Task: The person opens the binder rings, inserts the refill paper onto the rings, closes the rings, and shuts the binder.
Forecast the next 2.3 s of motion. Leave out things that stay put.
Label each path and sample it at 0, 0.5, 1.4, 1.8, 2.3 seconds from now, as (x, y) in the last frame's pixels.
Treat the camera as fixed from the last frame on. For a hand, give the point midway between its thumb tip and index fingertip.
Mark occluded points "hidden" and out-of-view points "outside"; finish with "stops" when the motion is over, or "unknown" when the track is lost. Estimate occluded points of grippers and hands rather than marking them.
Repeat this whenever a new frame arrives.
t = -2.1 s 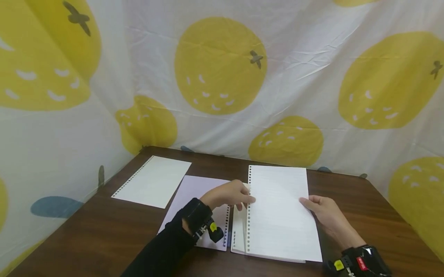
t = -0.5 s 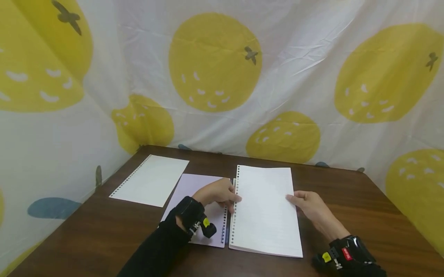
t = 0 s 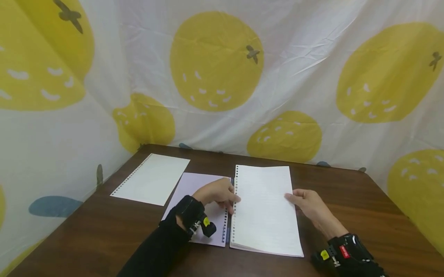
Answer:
right hand: (278, 192) (278, 192) (280, 200) stops

